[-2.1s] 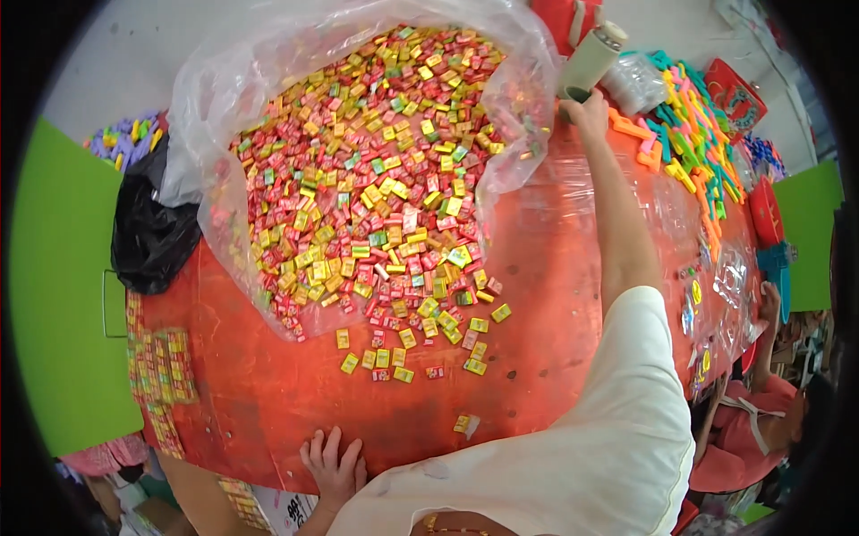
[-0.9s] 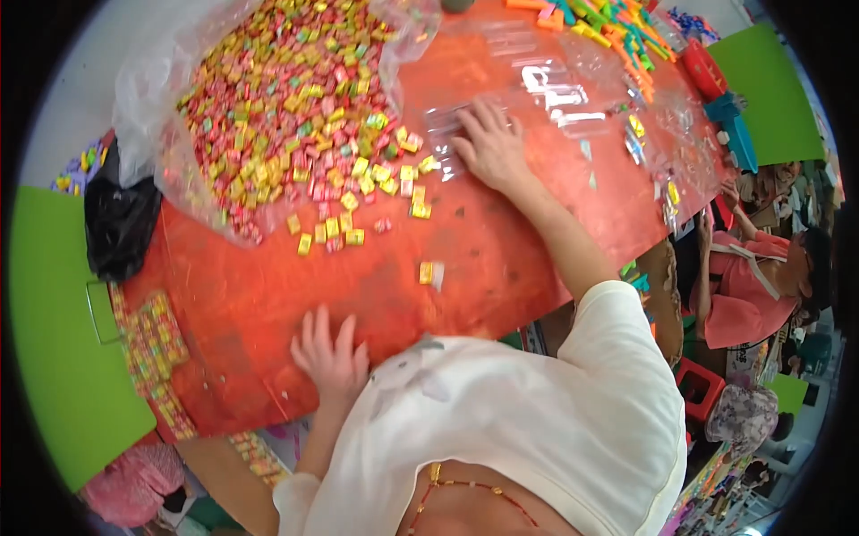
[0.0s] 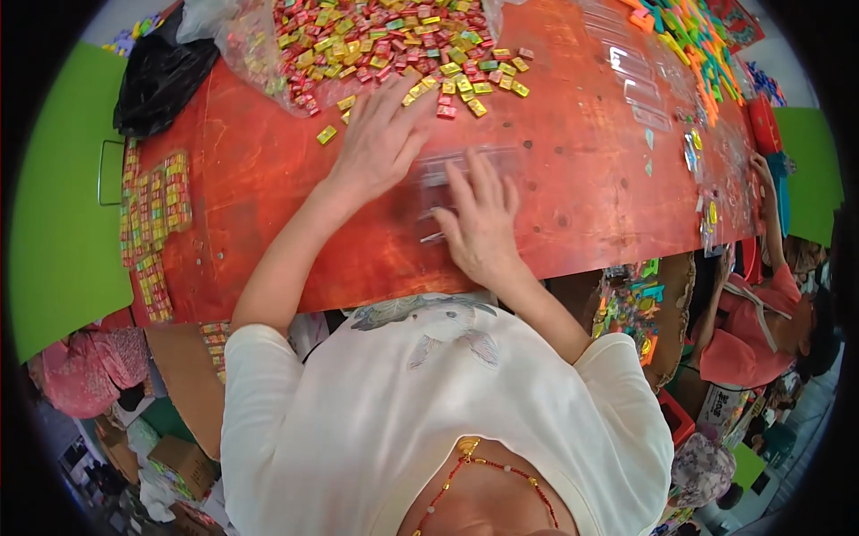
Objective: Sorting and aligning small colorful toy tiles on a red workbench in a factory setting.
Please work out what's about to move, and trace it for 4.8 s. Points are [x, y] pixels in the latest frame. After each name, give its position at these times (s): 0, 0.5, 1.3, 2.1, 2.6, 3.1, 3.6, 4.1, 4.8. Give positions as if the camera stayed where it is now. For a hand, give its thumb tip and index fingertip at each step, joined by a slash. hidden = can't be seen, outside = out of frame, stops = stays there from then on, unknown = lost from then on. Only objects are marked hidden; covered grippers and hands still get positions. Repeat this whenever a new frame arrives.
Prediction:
clear plastic blister tray: hidden [435, 152] [410, 110] [410, 110] [373, 159] [371, 165] [410, 133] [437, 125] hidden
clear plastic blister tray: hidden hidden [406, 179] [414, 166] [415, 178] [416, 198] [402, 168] stops
clear plastic blister tray: hidden hidden [456, 224] [436, 243] [437, 238] [424, 248] [408, 228] stops
clear plastic blister tray: hidden hidden [425, 265] [443, 253] stops
left hand: [427, 136]/[434, 94] [420, 254]/[431, 216] [396, 278]/[390, 236] [350, 200]/[354, 181] [352, 225]/[349, 186] [412, 269]/[403, 212] [386, 192]/[383, 156] [338, 154]/[337, 127] [414, 116]/[420, 87]
right hand: [441, 210]/[454, 163] [494, 162]/[497, 143] [463, 156]/[449, 134] [441, 224]/[427, 205] [464, 205]/[449, 185] [441, 220]/[425, 200] [442, 173]/[437, 154] [457, 141]/[449, 131] [457, 102]/[455, 83]

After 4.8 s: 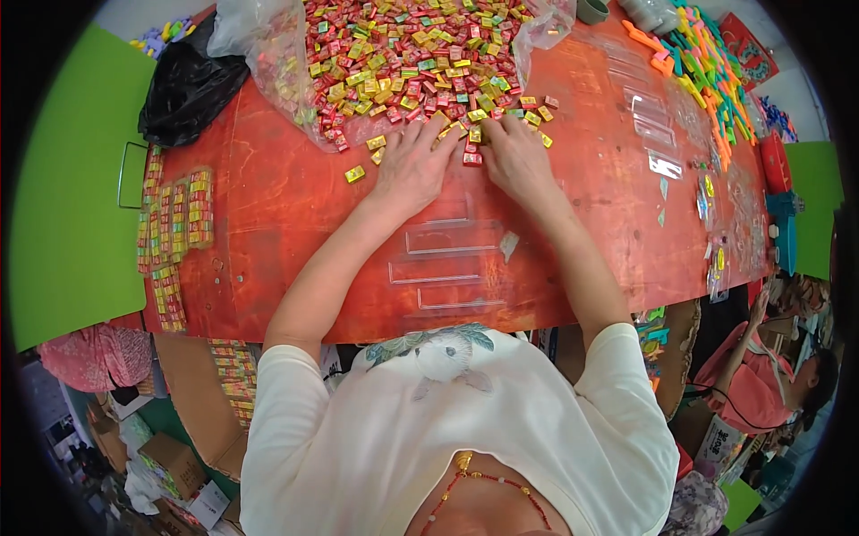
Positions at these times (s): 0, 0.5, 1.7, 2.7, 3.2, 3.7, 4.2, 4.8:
small yellow tile: hidden [422, 164] [437, 176] stops
small yellow tile: hidden [488, 162] [483, 186] [463, 182] [463, 182] [463, 182] [463, 182] [457, 176]
small yellow tile: hidden hidden [464, 163] [473, 165] [474, 183] [475, 184] [475, 184] [468, 177]
left hand: [443, 159]/[451, 131] [405, 175]/[410, 144] [407, 177]/[402, 162] [407, 151]/[409, 141] [405, 158]/[400, 146] [396, 183]/[398, 159] [408, 195]/[409, 168] [420, 184]/[433, 160]
right hand: [485, 148]/[484, 129] [493, 170]/[493, 154] [485, 194]/[487, 177] [485, 170]/[484, 160] [481, 180]/[489, 172] [511, 199]/[515, 179] [495, 184]/[500, 169] [471, 187]/[471, 172]

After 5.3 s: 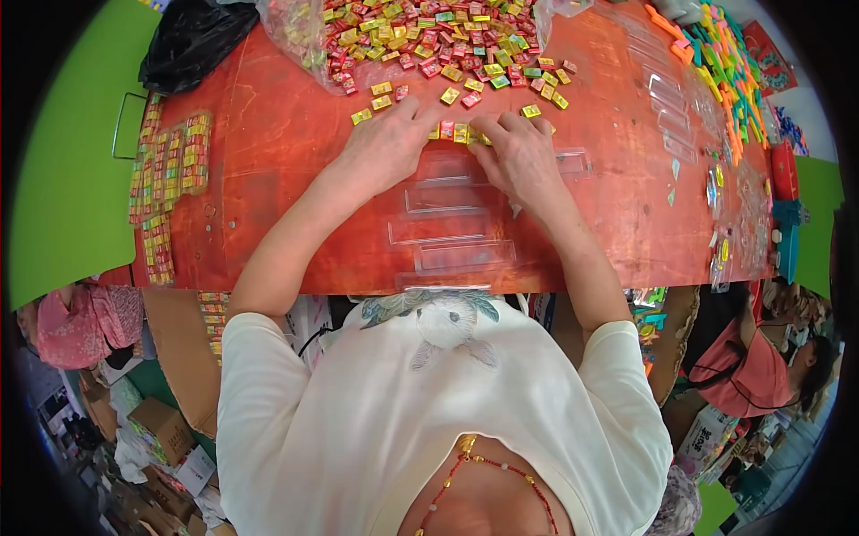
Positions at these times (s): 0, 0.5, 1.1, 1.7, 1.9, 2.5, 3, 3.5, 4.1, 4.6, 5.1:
clear plastic blister tray: [436, 167] [425, 170] [408, 168] [412, 168] [412, 168] [406, 168] [401, 168] [409, 163] [279, 174] [271, 183] [271, 183]
clear plastic blister tray: [450, 197] [450, 197] [450, 197] [450, 197] [450, 197] [450, 197] [450, 197] [450, 197] [446, 192] [421, 175] [421, 175]
small yellow tile: [434, 131] [405, 173] [385, 172] hidden hidden hidden [372, 175] hidden hidden [259, 206] [259, 206]
small red tile: [447, 130] [419, 170] [398, 169] [398, 169] [396, 169] [391, 171] [386, 172] [389, 167] [316, 181] [264, 195] [264, 195]
small yellow tile: [460, 133] [433, 169] [412, 168] [411, 168] [411, 168] [410, 169] [400, 169] [403, 163] [278, 177] [269, 184] [269, 184]
small yellow tile: [472, 134] [446, 167] [426, 166] hidden hidden hidden [414, 166] [417, 160] [284, 165] [275, 172] [275, 172]
small red tile: hidden [412, 129] [411, 130] [453, 119] [454, 123] [422, 159] [425, 163] [429, 158] [290, 155] [280, 161] [280, 161]
left hand: [421, 137]/[432, 118] [389, 190]/[391, 144] [386, 197]/[379, 150] [410, 193]/[422, 156] [411, 192]/[425, 157] [395, 182]/[401, 162] [369, 161]/[378, 138] [382, 178]/[391, 141] [289, 202]/[273, 171] [364, 133]/[354, 119] [372, 98]/[378, 85]
right hand: [476, 146]/[476, 128] [470, 174]/[470, 156] [422, 138]/[421, 121] [452, 127]/[457, 111] [454, 132]/[459, 116] [428, 170]/[426, 145] [433, 174]/[429, 151] [460, 154]/[451, 132] [453, 183]/[443, 157] [408, 143]/[408, 130] [406, 105]/[408, 89]

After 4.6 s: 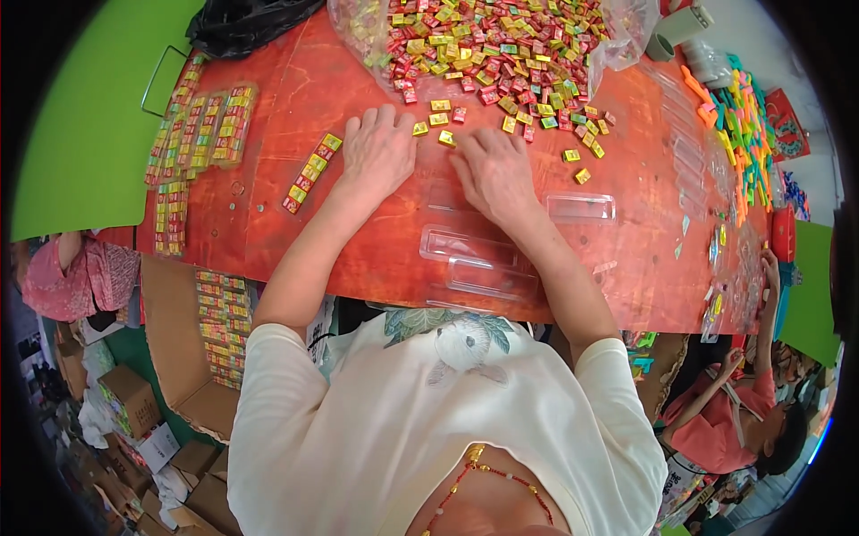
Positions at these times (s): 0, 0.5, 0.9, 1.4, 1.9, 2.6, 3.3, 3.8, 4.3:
left hand: [412, 143]/[405, 126] [428, 110]/[436, 99] [395, 136]/[404, 120] [422, 159]/[410, 139] [416, 165]/[413, 142] [409, 183]/[401, 152] [399, 156]/[398, 135] [393, 88]/[384, 78] [376, 70]/[364, 59]
right hand: [455, 162]/[458, 149] [458, 124]/[464, 110] [476, 149]/[472, 131] [453, 120]/[456, 111] [473, 156]/[482, 154] [434, 110]/[430, 86] [452, 113]/[442, 99] [430, 92]/[433, 81] [431, 67]/[438, 63]

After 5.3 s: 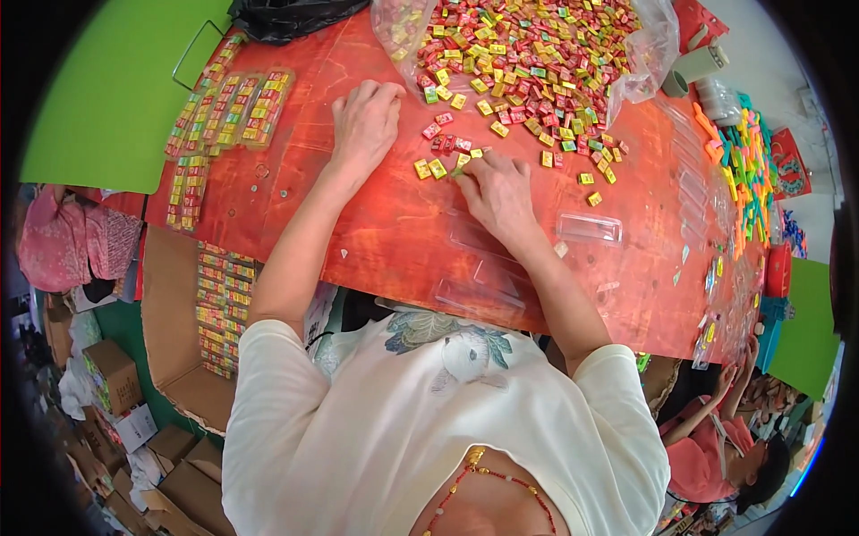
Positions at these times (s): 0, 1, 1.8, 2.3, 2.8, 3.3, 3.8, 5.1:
clear plastic blister tray: [483, 233] [483, 233] [483, 233] [483, 233] [483, 233] [483, 233] [483, 233] [508, 210]
small green tile: [456, 173] [453, 170] [449, 171] [449, 167] [446, 167] [442, 168] [439, 168] [503, 205]
left hand: [400, 102]/[403, 94] [400, 161]/[389, 164] [436, 182]/[425, 154] [451, 181]/[441, 160] [460, 178]/[455, 160] [453, 173]/[447, 157] [442, 177]/[439, 148] [479, 210]/[488, 178]
right hand: [463, 175]/[469, 173] [464, 175]/[469, 167] [466, 173]/[466, 164] [467, 147]/[471, 138] [489, 161]/[489, 148] [481, 178]/[480, 157] [482, 164]/[483, 153] [529, 221]/[534, 200]

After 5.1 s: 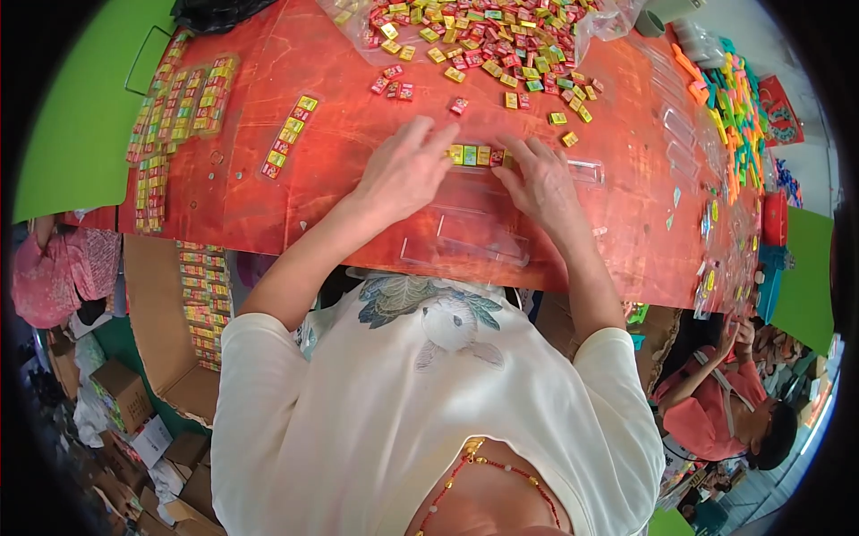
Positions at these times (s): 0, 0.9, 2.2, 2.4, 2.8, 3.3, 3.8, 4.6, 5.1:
clear plastic blister tray: [470, 157] [450, 149] [442, 150] [438, 151] [440, 150] [446, 130] [306, 114] [267, 127] [267, 127]
small green tile: [470, 155] hidden hidden hidden [438, 149] hidden hidden hidden hidden
left hand: [444, 163]/[450, 128] [437, 162]/[442, 128] [430, 169]/[431, 127] [432, 169]/[429, 130] [434, 169]/[429, 129] [425, 152]/[431, 116] [310, 144]/[296, 111] [411, 128]/[417, 80] [394, 105]/[390, 76]
right hand: [501, 169]/[503, 147] [457, 169]/[450, 148] [450, 155]/[446, 134] [447, 154]/[443, 138] [455, 139]/[454, 129] [497, 157]/[497, 143] [517, 159]/[517, 147] [538, 187]/[543, 158] [495, 122]/[498, 98]

